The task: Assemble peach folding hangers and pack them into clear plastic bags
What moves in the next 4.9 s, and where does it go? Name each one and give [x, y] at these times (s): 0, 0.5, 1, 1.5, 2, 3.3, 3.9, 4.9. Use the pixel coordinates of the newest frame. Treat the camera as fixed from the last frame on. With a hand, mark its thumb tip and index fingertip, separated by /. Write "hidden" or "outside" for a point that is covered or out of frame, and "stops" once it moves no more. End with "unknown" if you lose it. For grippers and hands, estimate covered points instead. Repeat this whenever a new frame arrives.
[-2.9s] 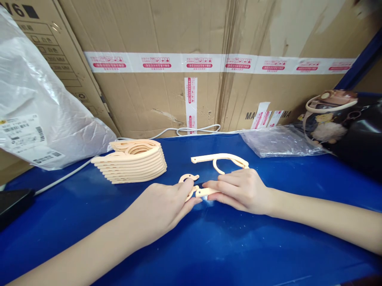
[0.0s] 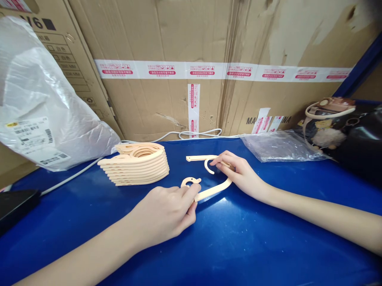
peach folding hanger: [216, 175] [217, 175] [226, 182] [225, 181] [222, 184] [206, 199] [211, 230] [186, 201]
small peach hanger hook: [189, 181] [189, 180] [186, 180] [186, 180] [186, 180] [186, 180] [190, 179] [229, 166]
left hand: [193, 199]/[199, 192] [195, 200]/[198, 194] [198, 213]/[208, 215] [196, 203]/[207, 212] [212, 226]/[206, 222] [198, 217]/[211, 219] [192, 207]/[203, 228] [182, 183]/[184, 188]
right hand: [218, 164]/[211, 168] [218, 164]/[211, 168] [217, 164]/[211, 164] [219, 160]/[212, 163] [217, 166]/[213, 168] [213, 193]/[211, 197] [210, 181]/[202, 185] [228, 149]/[228, 144]

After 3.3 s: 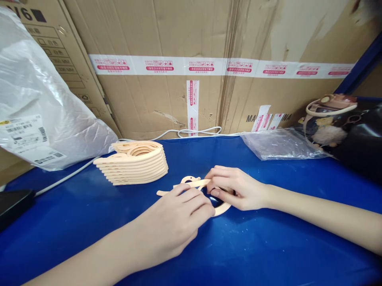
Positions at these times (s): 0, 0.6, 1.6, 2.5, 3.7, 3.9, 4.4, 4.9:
peach folding hanger: [206, 199] [211, 230] [185, 200] [190, 185] [193, 181] [193, 182] [194, 184] [195, 185]
small peach hanger hook: [185, 180] [189, 178] [229, 164] [216, 171] [216, 176] [216, 176] [215, 181] [215, 185]
left hand: [198, 217]/[211, 219] [191, 207]/[203, 228] [181, 182]/[183, 187] [198, 189]/[195, 192] [201, 193]/[206, 188] [199, 193]/[204, 192] [199, 196]/[205, 194] [199, 196]/[205, 194]
right hand: [213, 192]/[210, 197] [210, 180]/[202, 184] [228, 147]/[228, 142] [210, 174]/[205, 171] [212, 182]/[210, 183] [211, 183]/[212, 187] [214, 187]/[217, 188] [213, 188]/[215, 188]

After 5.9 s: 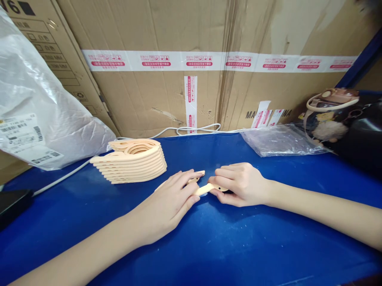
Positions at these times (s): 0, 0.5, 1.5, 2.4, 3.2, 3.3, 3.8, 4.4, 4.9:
peach folding hanger: [193, 184] [187, 194] [188, 192] [191, 200] [199, 190] [207, 195] [202, 184] [197, 178] [162, 140]
small peach hanger hook: [218, 188] [221, 194] [202, 168] [203, 195] [207, 173] [202, 173] [190, 192] [185, 187] hidden
left hand: [198, 197]/[202, 196] [188, 188]/[192, 191] [189, 183]/[192, 179] [189, 184]/[192, 179] [182, 185]/[196, 182] [187, 194]/[200, 186] [195, 198]/[198, 171] [191, 190]/[192, 163] [154, 162]/[157, 124]
right hand: [212, 190]/[212, 187] [216, 198]/[219, 198] [213, 185]/[209, 177] [210, 218]/[210, 207] [214, 173]/[210, 174] [210, 180]/[208, 181] [211, 163]/[223, 178] [211, 167]/[214, 179] [208, 177]/[201, 165]

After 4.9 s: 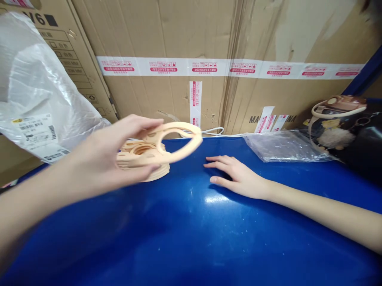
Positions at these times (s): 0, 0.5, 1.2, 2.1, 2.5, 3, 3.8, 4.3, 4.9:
peach folding hanger: [167, 143] [134, 146] stops
clear plastic bag: [285, 147] [285, 147] [285, 147] [285, 147] [285, 147] [285, 147] [285, 147] [268, 146] [237, 184]
left hand: [159, 164]/[163, 128] [125, 154]/[130, 134] [134, 151]/[135, 133] [126, 138]/[125, 134] [128, 141]/[127, 141] unknown
right hand: [210, 181]/[204, 168] [209, 184]/[202, 169] [209, 184]/[202, 169] [209, 185]/[202, 169] [209, 185]/[202, 169] [209, 184]/[202, 169] [238, 159]/[238, 157] [254, 141]/[252, 135] [221, 245]/[206, 231]

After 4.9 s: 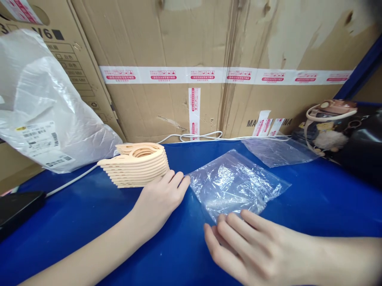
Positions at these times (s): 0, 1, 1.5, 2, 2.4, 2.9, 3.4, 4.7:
clear plastic bag: [236, 187] [241, 207] [238, 214] [240, 218] [239, 218] [236, 216] [231, 214] [217, 212]
left hand: [177, 182]/[185, 180] [170, 182]/[178, 188] [210, 246]/[201, 189] [204, 258]/[200, 181] [206, 261]/[198, 177] [200, 262]/[194, 176] [191, 250]/[190, 172] [140, 161]/[143, 142]

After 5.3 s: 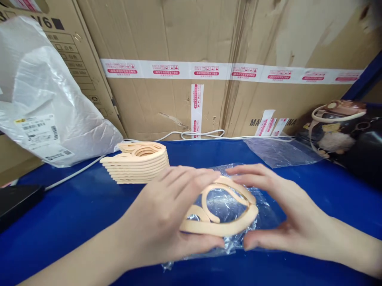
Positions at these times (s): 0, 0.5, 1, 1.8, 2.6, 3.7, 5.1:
peach folding hanger: [215, 207] [227, 194] [279, 170] [242, 185] [208, 189] [199, 183] [195, 187]
clear plastic bag: [233, 218] [233, 218] [220, 215] [222, 218] [225, 221] [222, 212] [216, 209]
peach folding hanger: [137, 151] [137, 151] [137, 151] [137, 151] [137, 151] [137, 151] [173, 165]
left hand: [225, 240]/[220, 178] [206, 215]/[206, 167] [185, 235]/[186, 171] [187, 242]/[187, 175] [191, 243]/[214, 207] [182, 227]/[212, 196] [177, 184]/[179, 145]
right hand: [241, 248]/[230, 182] [242, 220]/[241, 178] [294, 181]/[281, 153] [256, 199]/[258, 176] [228, 193]/[227, 178] [236, 184]/[226, 172] [251, 172]/[243, 163]

